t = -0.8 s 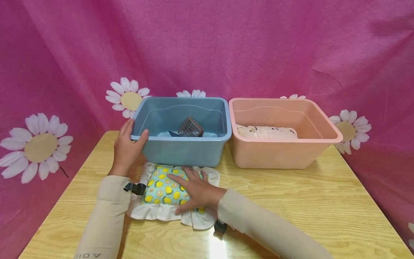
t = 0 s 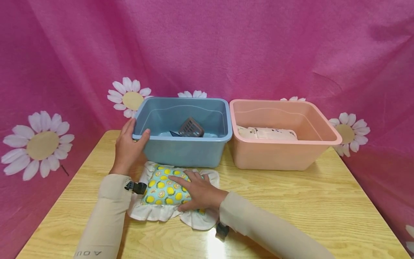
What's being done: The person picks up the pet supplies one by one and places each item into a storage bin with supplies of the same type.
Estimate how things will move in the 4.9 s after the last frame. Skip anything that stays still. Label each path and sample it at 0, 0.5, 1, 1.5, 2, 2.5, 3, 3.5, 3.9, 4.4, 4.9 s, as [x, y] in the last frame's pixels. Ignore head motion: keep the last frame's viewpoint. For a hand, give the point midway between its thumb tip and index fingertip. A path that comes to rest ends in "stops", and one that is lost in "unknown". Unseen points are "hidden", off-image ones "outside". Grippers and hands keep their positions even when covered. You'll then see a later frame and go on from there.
lemon-print pillow with white ruffles: [177, 192] [179, 193] [182, 194] [188, 197] [195, 199] [201, 199] [207, 197] [213, 193] [219, 187] [226, 178] [234, 170]
right hand: [178, 190] [179, 191] [183, 192] [189, 194] [195, 195] [201, 194] [207, 190] [215, 185] [222, 179] [231, 172] [238, 163]

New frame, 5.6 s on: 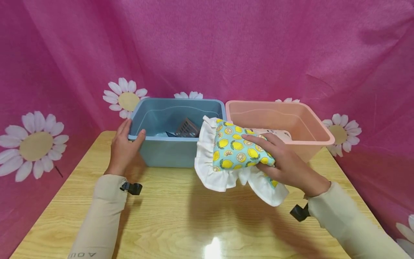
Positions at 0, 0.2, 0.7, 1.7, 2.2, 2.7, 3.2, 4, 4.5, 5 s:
lemon-print pillow with white ruffles: [244, 155] [250, 148] [256, 140] [266, 125] [270, 120] [277, 108] [278, 107] [280, 109] [280, 114] [276, 119]
right hand: [252, 150] [257, 144] [263, 137] [270, 126] [276, 120] [282, 109] [282, 108] [282, 108] [280, 112] [276, 118]

